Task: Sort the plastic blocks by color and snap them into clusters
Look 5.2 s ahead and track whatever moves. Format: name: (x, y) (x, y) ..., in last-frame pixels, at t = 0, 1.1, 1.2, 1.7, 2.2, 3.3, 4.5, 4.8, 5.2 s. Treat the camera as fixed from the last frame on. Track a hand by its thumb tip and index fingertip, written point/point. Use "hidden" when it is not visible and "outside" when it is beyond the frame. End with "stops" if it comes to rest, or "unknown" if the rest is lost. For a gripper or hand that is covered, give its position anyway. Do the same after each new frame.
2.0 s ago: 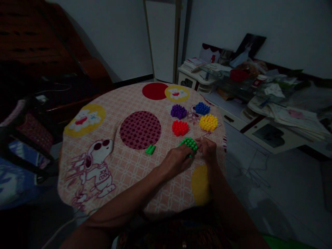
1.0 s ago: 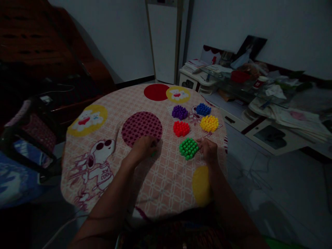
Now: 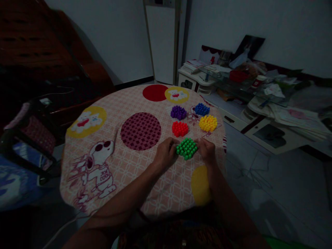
green block cluster: (187, 149) (190, 145) (191, 142) (140, 136) (137, 137) hidden hidden hidden hidden
red block cluster: (180, 129) (180, 129) (179, 127) (150, 136) (149, 129) hidden hidden hidden hidden
yellow block cluster: (208, 124) (207, 123) (200, 124) (158, 141) (154, 131) hidden hidden hidden hidden
blue block cluster: (201, 109) (201, 109) (201, 109) (201, 109) hidden (161, 128) hidden hidden hidden
pile of mixed colored blocks: hidden hidden hidden hidden hidden (145, 134) (138, 129) (130, 123) (133, 128)
left hand: (174, 146)/(178, 145) (194, 161)/(200, 153) (185, 151)/(189, 146) (139, 118)/(143, 115) (171, 146)/(171, 136) (131, 127)/(129, 122) (165, 162)/(169, 149) (143, 139)/(144, 130) (120, 126)/(115, 120)
right hand: (199, 139)/(196, 146) (216, 115)/(214, 117) (201, 117)/(202, 116) (144, 132)/(140, 122) unknown

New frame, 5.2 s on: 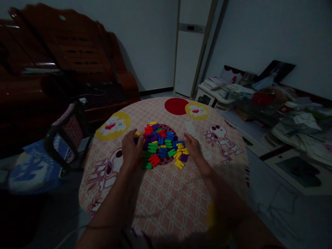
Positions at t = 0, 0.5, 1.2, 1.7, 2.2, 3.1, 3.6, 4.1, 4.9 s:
pile of mixed colored blocks: (161, 146) (153, 146) stops
blue plastic block: hidden hidden (168, 130) (193, 126) stops
blue plastic block: hidden hidden hidden hidden hidden (183, 127) (195, 127) stops
left hand: (144, 136)/(140, 129) (143, 132)/(142, 130) (147, 121)/(147, 118) (167, 130)/(168, 125) (169, 136)/(171, 130) (174, 126)/(176, 128) (170, 124)/(171, 125) (168, 123)/(169, 123) (130, 138)/(131, 133)
right hand: (184, 136)/(182, 133) (164, 140)/(162, 135) (169, 132)/(169, 131) (194, 128)/(194, 127) (196, 126)/(196, 123) (183, 127)/(183, 124) (196, 129)/(195, 127) (195, 129)/(194, 127) (192, 144)/(192, 145)

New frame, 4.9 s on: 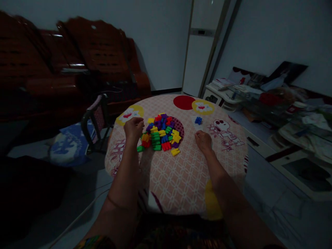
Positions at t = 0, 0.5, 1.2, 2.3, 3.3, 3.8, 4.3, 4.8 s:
blue plastic block: hidden hidden hidden (174, 136) (206, 121) (202, 121) (202, 122) (205, 120)
left hand: (144, 122)/(145, 120) (142, 138)/(143, 136) (155, 124)/(153, 123) stops
right hand: (196, 134)/(195, 135) (196, 135)/(195, 136) (195, 134)/(194, 136) (177, 131)/(177, 132) (205, 122)/(206, 122) (202, 124)/(202, 122) (202, 124)/(202, 123) (205, 123)/(205, 122)

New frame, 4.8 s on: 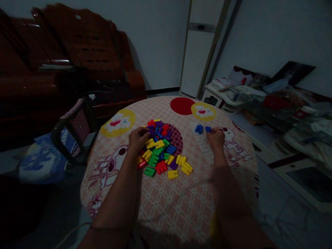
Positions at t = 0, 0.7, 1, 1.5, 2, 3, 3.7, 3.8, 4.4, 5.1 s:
blue plastic block: (171, 149) (171, 149) (171, 149) (171, 149) (178, 147) (201, 133) hidden hidden hidden hidden
blue plastic block: hidden hidden hidden hidden hidden hidden hidden (159, 158) (157, 160) (209, 127)
left hand: (149, 134)/(149, 132) (149, 134)/(150, 132) (150, 134)/(150, 132) (150, 134)/(150, 132) (149, 134)/(149, 132) (159, 140)/(160, 135) (157, 142)/(158, 135) (153, 139)/(155, 134) (157, 141)/(156, 136) (159, 145)/(157, 139)

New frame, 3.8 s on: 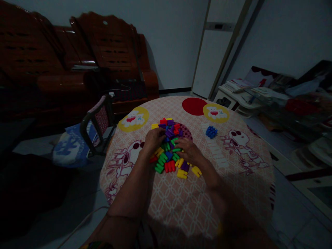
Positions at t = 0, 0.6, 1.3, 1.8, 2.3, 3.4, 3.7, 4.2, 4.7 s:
blue plastic block: (169, 156) (167, 157) (222, 129) (217, 133) (217, 134) (218, 134) hidden hidden hidden
blue plastic block: hidden hidden hidden hidden (159, 129) (184, 142) (208, 129) (217, 128) (216, 129)
left hand: (165, 137)/(166, 132) (168, 139)/(168, 134) (170, 143)/(168, 136) (169, 140)/(168, 136) (156, 128)/(155, 127) (182, 139)/(181, 137) (166, 130)/(167, 129) (160, 132)/(164, 130) (164, 133)/(169, 131)
right hand: (177, 154)/(172, 150) (168, 160)/(167, 158) (222, 131)/(224, 131) (217, 137)/(218, 138) (220, 138)/(219, 135) (182, 145)/(180, 141) (208, 130)/(208, 130) (219, 126)/(219, 126) (220, 125)/(217, 126)

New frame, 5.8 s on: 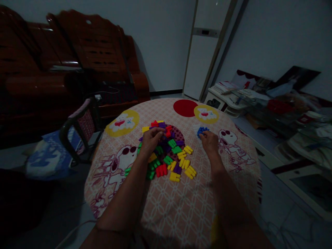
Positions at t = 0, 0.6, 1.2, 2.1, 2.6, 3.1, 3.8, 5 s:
blue plastic block: hidden hidden hidden hidden (178, 139) (201, 134) (201, 136) (201, 137)
left hand: (163, 133)/(164, 131) (149, 133)/(150, 131) (150, 136)/(149, 133) (153, 137)/(152, 133) (177, 139)/(176, 137) (172, 136)/(173, 135) (162, 136)/(164, 134) (172, 137)/(169, 135)
right hand: (199, 135)/(199, 134) (199, 135)/(199, 133) (188, 136)/(186, 137) (185, 139)/(183, 140) (180, 140)/(180, 141) (202, 137)/(199, 135) (203, 136)/(201, 134) (177, 145)/(175, 137)

